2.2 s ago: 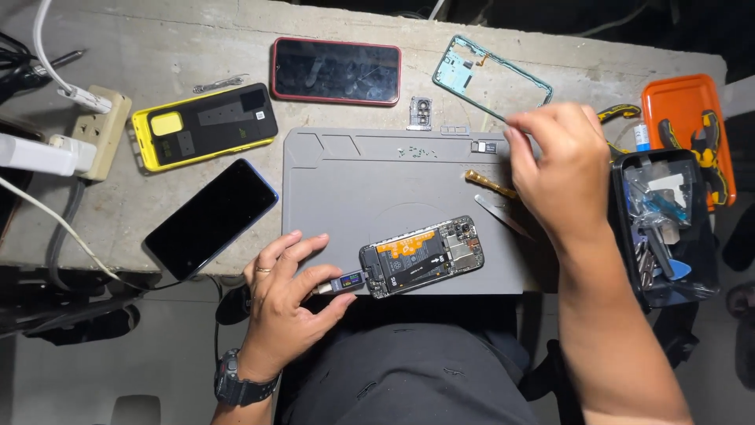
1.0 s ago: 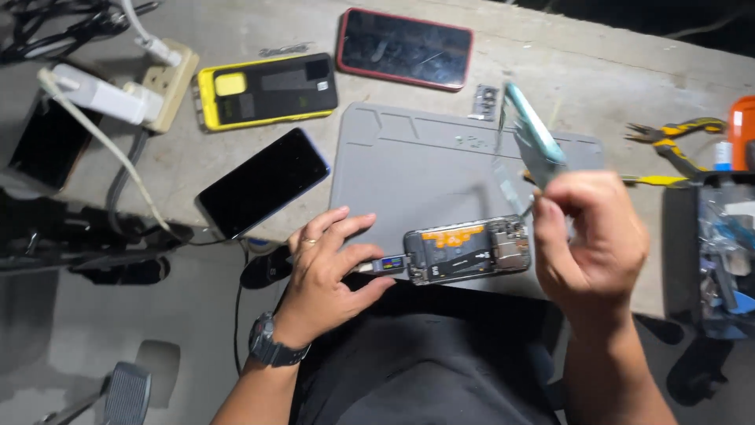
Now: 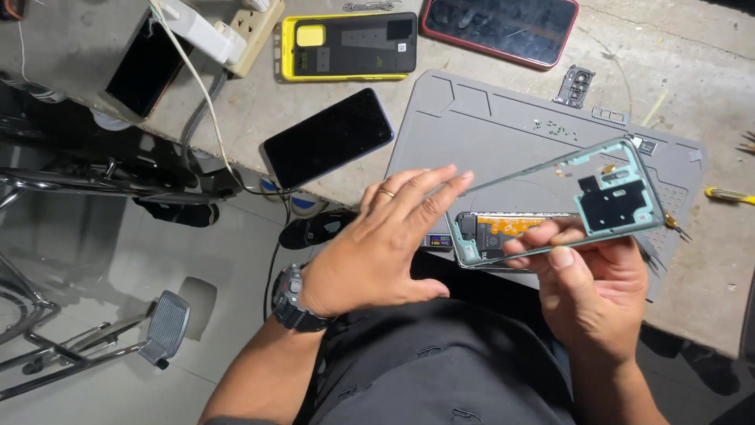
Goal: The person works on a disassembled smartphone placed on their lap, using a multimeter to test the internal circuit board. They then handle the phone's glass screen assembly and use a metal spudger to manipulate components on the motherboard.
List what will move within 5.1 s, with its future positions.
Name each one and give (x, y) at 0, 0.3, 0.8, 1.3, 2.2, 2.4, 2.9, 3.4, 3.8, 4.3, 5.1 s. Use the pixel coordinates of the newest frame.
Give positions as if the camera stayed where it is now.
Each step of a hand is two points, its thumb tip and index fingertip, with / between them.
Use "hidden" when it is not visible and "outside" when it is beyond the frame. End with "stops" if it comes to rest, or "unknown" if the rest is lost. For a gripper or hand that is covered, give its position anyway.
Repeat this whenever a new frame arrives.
teal phone midframe: (557, 203) (583, 225) (619, 238) (611, 235) (607, 237) stops
left hand: (446, 299)/(466, 180) (455, 296)/(459, 180) (438, 262)/(428, 219) (435, 254)/(428, 230) (431, 248)/(426, 235) stops
right hand: (559, 251)/(556, 242) (582, 274)/(578, 271) (634, 285)/(632, 270) (627, 284)/(627, 267) (623, 282)/(619, 267) (622, 283)/(618, 268) (622, 281)/(617, 267) (621, 281)/(617, 269) (620, 281)/(616, 268) (620, 281)/(615, 268) (611, 277)/(609, 263)

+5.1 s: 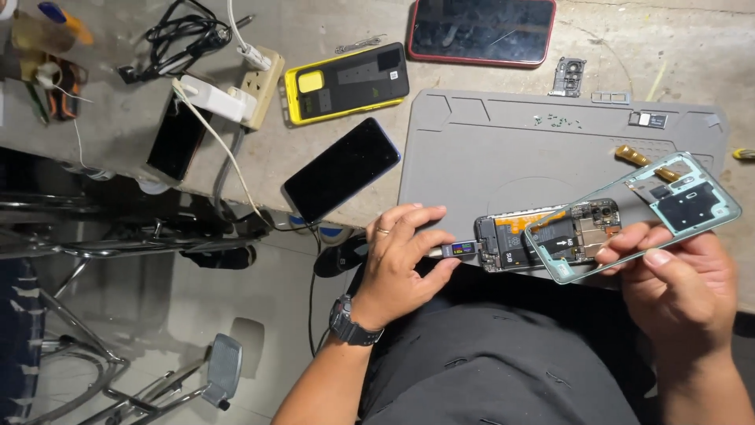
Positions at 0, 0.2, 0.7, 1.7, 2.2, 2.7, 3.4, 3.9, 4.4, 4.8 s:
teal phone midframe: (631, 217) (632, 218) (631, 220) (632, 220) (632, 220) (631, 220) (631, 221) (670, 224) (731, 175) (673, 162)
left hand: (455, 257)/(449, 243) (456, 257)/(451, 242) (457, 258)/(451, 243) (457, 257)/(452, 242) (457, 257)/(452, 242) (457, 257)/(452, 242) (457, 257)/(452, 243) (459, 257)/(455, 243) (462, 259)/(457, 245) (468, 271)/(459, 238)
right hand: (651, 259)/(646, 245) (650, 258)/(648, 244) (650, 260)/(647, 246) (650, 260)/(647, 246) (650, 259)/(648, 246) (651, 259)/(648, 245) (654, 259)/(647, 246) (703, 264)/(697, 251) outside/(750, 213) (728, 202)/(722, 193)

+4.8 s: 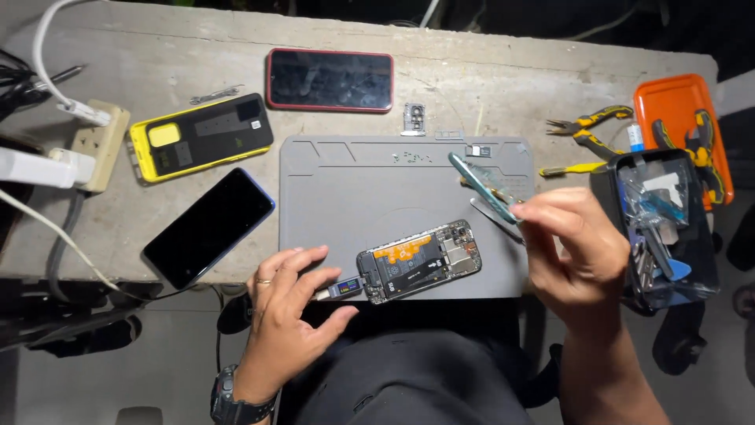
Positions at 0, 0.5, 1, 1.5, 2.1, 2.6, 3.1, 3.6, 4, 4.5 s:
teal phone midframe: (486, 189) (395, 195) (335, 189) (326, 192) stops
left hand: (352, 306)/(337, 276) (370, 293)/(304, 216) (335, 247)/(275, 204) (328, 242)/(282, 203) (396, 279)/(383, 256) (415, 287)/(405, 247) stops
right hand: (525, 218)/(518, 212) (408, 239)/(405, 232) (428, 232)/(419, 223) (495, 266)/(478, 257) (490, 266)/(470, 264) (480, 263)/(468, 264) (490, 266)/(470, 262) (488, 267)/(466, 259) (489, 265)/(462, 253) (483, 260)/(462, 255)

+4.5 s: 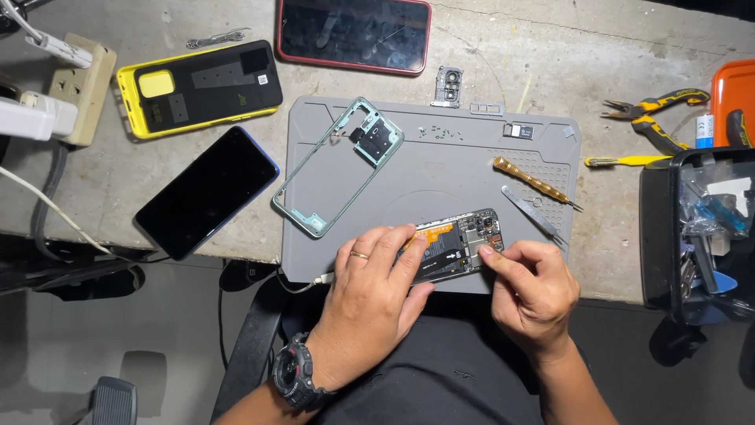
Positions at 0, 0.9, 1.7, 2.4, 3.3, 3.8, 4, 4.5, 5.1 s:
left hand: (428, 286)/(423, 239) (429, 286)/(425, 238) (468, 330)/(463, 246) (462, 329)/(463, 246) (455, 326)/(464, 248) (449, 320)/(465, 247) stops
right hand: (506, 257)/(485, 251) (472, 285)/(478, 242) (475, 284)/(479, 243) (475, 287)/(478, 242) (485, 276)/(486, 240) (473, 250)/(500, 270) (477, 254)/(497, 266) (476, 253)/(495, 267) (467, 304)/(479, 237)

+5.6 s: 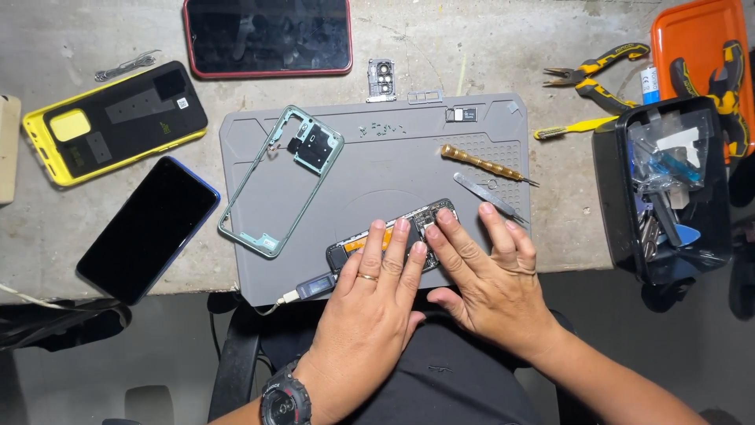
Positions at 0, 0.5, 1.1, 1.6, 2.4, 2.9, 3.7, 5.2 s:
left hand: (421, 317)/(424, 243) (422, 316)/(425, 242) (420, 315)/(424, 244) (420, 315)/(424, 244) (432, 293)/(428, 229) stops
right hand: (428, 301)/(428, 230) (427, 298)/(430, 230) (439, 301)/(440, 238) (436, 295)/(438, 235) (439, 289)/(438, 235) (443, 286)/(440, 243) (444, 284)/(444, 234) (449, 284)/(447, 236)

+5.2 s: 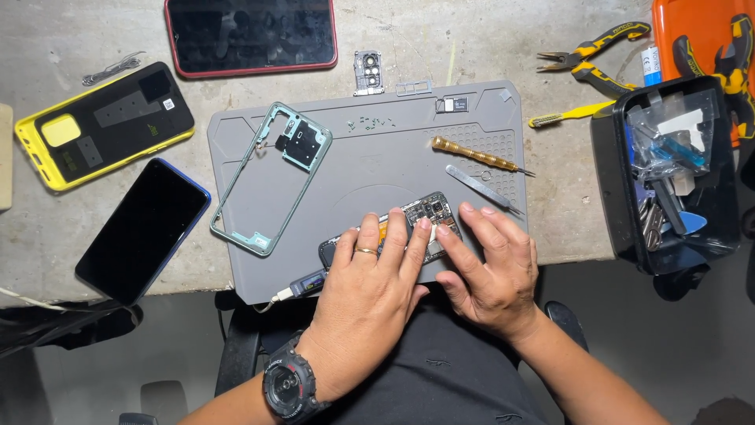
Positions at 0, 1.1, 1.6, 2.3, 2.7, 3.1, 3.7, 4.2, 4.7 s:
left hand: (423, 288)/(424, 221) (424, 285)/(424, 221) (423, 289)/(415, 219) (418, 281)/(413, 219) (416, 274)/(413, 220) (413, 273)/(413, 220) (416, 277)/(413, 220) (350, 285)/(313, 219) (286, 293)/(264, 262)
right hand: (443, 279)/(440, 230) (439, 275)/(435, 230) (439, 274)/(435, 231) (431, 279)/(427, 228) (429, 277)/(425, 228) (425, 274)/(424, 228) (422, 278)/(425, 228) (423, 275)/(424, 229) (425, 270)/(425, 231)

